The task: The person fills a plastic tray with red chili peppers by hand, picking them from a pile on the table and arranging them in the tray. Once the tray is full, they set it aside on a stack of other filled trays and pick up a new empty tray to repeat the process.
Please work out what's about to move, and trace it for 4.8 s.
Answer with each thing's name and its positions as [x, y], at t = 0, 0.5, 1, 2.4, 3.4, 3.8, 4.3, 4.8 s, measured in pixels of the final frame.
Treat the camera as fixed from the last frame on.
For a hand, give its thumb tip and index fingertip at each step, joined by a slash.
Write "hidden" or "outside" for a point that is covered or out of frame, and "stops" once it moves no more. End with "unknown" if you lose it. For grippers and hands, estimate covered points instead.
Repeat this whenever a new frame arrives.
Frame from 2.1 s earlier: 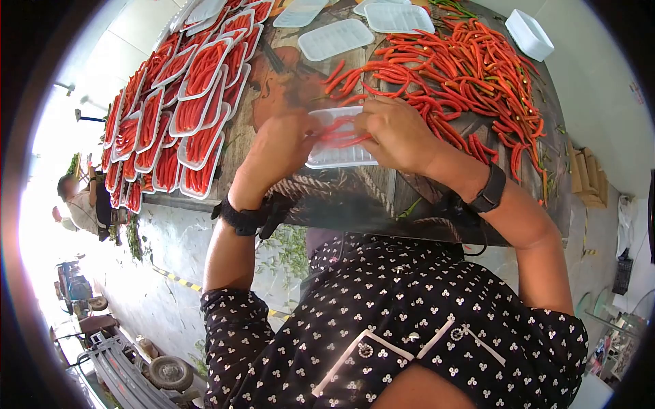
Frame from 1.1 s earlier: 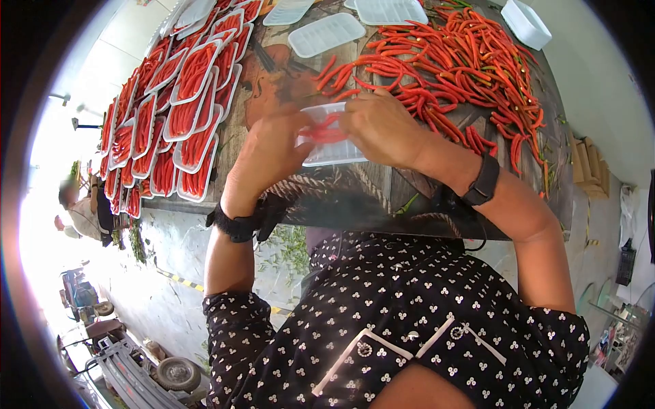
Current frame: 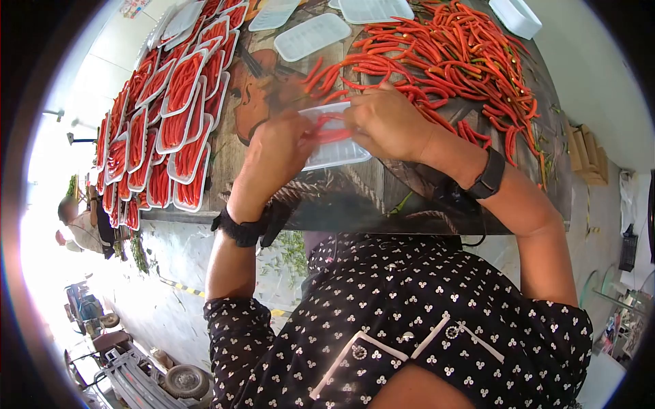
red chili pepper: [327, 137] [338, 135] [342, 137] [341, 122] stops
small red chili pepper: hidden hidden hidden hidden [362, 133] [333, 133] [327, 135] [298, 130]
left hand: [314, 144]/[312, 130] [320, 144]/[323, 128] [320, 143]/[319, 130] [326, 155]/[326, 142] [358, 151]/[357, 141] [330, 146]/[330, 137] [324, 150]/[322, 142] [285, 140]/[287, 129]
right hand: [360, 135]/[360, 129] [370, 130]/[370, 125] [366, 133]/[366, 127] [475, 141]/[476, 130] [486, 112]/[481, 109] [485, 124]/[484, 121] [462, 84]/[459, 79] [464, 97]/[466, 86]

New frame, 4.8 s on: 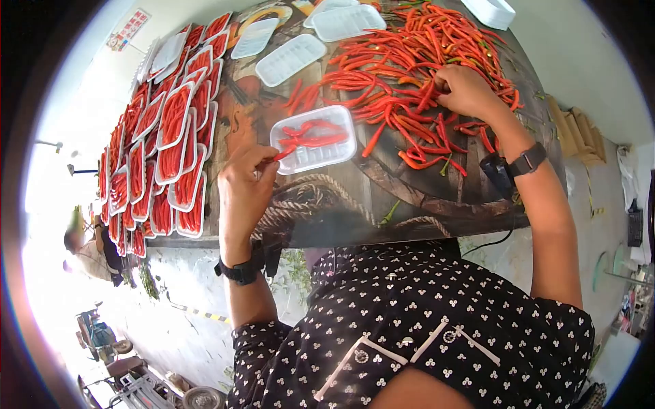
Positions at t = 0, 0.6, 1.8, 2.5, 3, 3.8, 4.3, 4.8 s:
small red chili pepper: [283, 153] [299, 153] [303, 153] hidden hidden hidden hidden hidden
bunch of red chili peppers: [427, 95] [440, 84] [358, 118] [311, 146] [316, 150] stops
left hand: [272, 164]/[273, 153] [292, 157]/[297, 148] [294, 160]/[297, 153] [295, 154]/[295, 144] [299, 158]/[299, 147] [288, 150]/[294, 140] [297, 155]/[301, 143] [295, 148]/[294, 141]
right hand: [443, 99]/[444, 88] [446, 78]/[453, 76] [369, 121]/[369, 115] [326, 153]/[328, 151] [340, 148]/[340, 144] [344, 146]/[343, 140] [341, 148]/[340, 145] [345, 142]/[342, 137]

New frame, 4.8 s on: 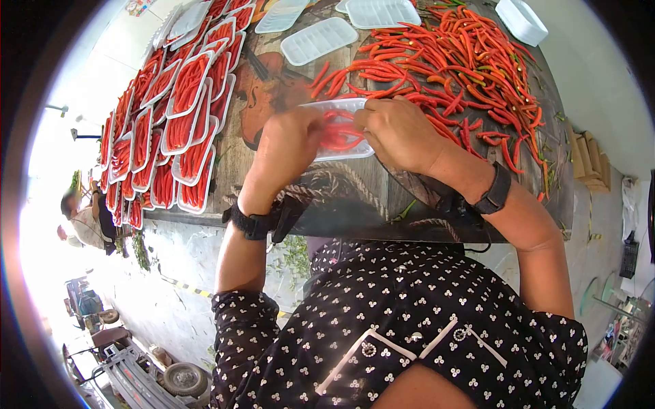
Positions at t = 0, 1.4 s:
left hand: [316, 131]/[316, 124] [331, 149]/[338, 124]

